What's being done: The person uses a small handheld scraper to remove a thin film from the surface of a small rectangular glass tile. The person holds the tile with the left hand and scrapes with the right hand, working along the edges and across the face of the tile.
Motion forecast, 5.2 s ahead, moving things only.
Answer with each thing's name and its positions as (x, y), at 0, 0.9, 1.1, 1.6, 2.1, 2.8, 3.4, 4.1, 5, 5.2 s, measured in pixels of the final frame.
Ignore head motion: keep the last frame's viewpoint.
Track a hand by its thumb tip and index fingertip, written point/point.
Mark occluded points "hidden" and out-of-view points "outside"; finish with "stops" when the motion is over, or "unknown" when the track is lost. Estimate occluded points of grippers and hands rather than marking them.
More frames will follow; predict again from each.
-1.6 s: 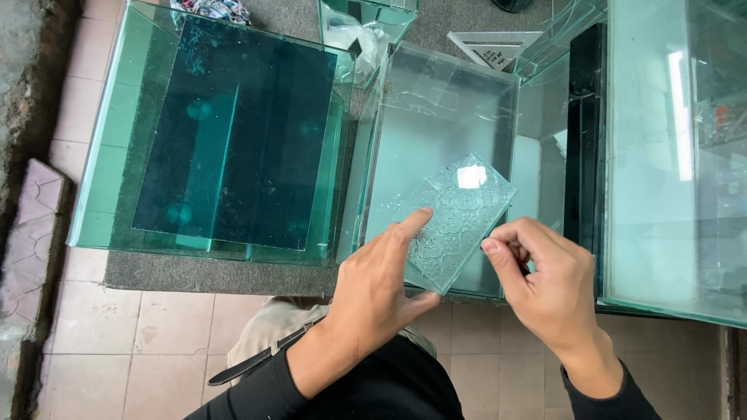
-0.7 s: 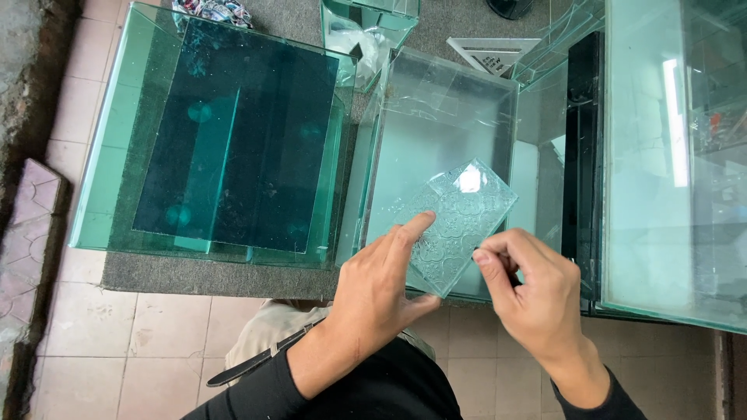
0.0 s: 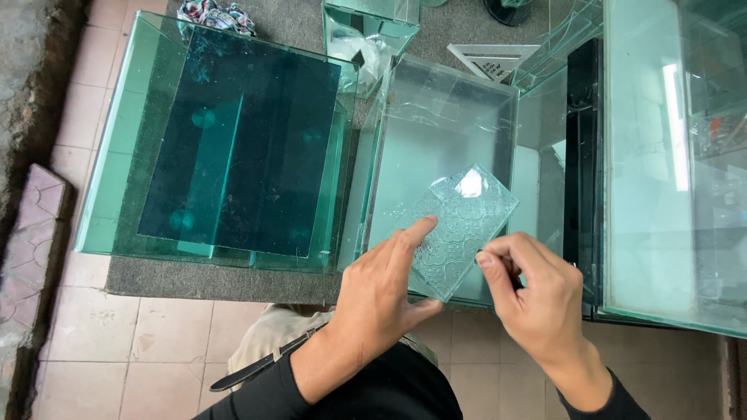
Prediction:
small patterned glass tile: (455, 231) (456, 231) (455, 230) (455, 231) (456, 228) (454, 225) (455, 225) (455, 227) (474, 217) (473, 216)
small black scraper: (484, 257) (484, 262) (478, 275) (469, 283) (465, 289) (484, 283) (481, 263) (460, 288) (524, 242) (521, 242)
left hand: (431, 300)/(431, 222) (431, 301)/(431, 223) (432, 299)/(430, 223) (433, 301)/(430, 222) (428, 297)/(429, 222) (433, 300)/(428, 218) (429, 295)/(429, 219) (431, 295)/(428, 219) (485, 265)/(470, 197) (483, 254)/(474, 205)
right hand: (485, 253)/(488, 268) (480, 259)/(484, 272) (471, 269)/(475, 283) (467, 277)/(468, 291) (463, 283)/(465, 296) (476, 274)/(477, 289) (478, 254)/(479, 269) (462, 282)/(461, 294) (537, 234)/(523, 250) (534, 234)/(521, 250)

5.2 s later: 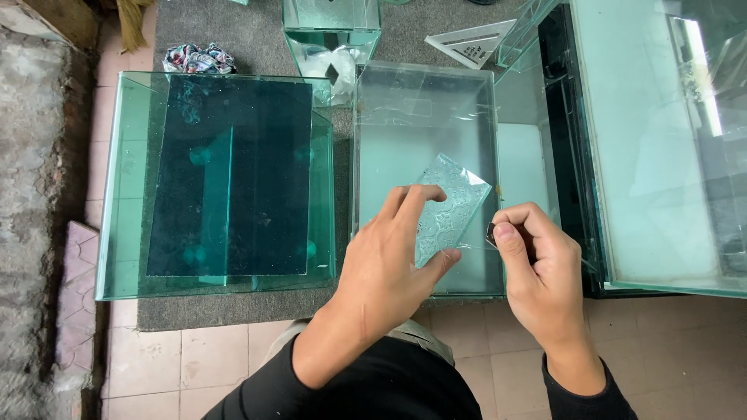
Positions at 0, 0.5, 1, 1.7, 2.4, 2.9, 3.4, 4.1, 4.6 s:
small patterned glass tile: (440, 215) (433, 222) (426, 226) (424, 226) (426, 227) (427, 228) (426, 226) (427, 227) (441, 224)
small black scraper: (493, 233) (478, 231) (466, 236) (460, 247) (451, 259) (450, 262) (459, 243) (474, 234) (484, 234)
left hand: (456, 252)/(439, 204) (400, 233)/(386, 189) (430, 312)/(392, 218) (425, 305)/(400, 231) (428, 307)/(403, 234) (428, 306)/(403, 236) (428, 305)/(400, 234) (418, 317)/(387, 214) (458, 269)/(471, 197)
right hand: (502, 224)/(495, 241) (487, 230)/(478, 223) (472, 235)/(472, 238) (469, 247)/(470, 251) (463, 260)/(460, 264) (457, 265)/(460, 271) (470, 243)/(470, 252) (484, 235)/(482, 239) (496, 234)/(486, 228)

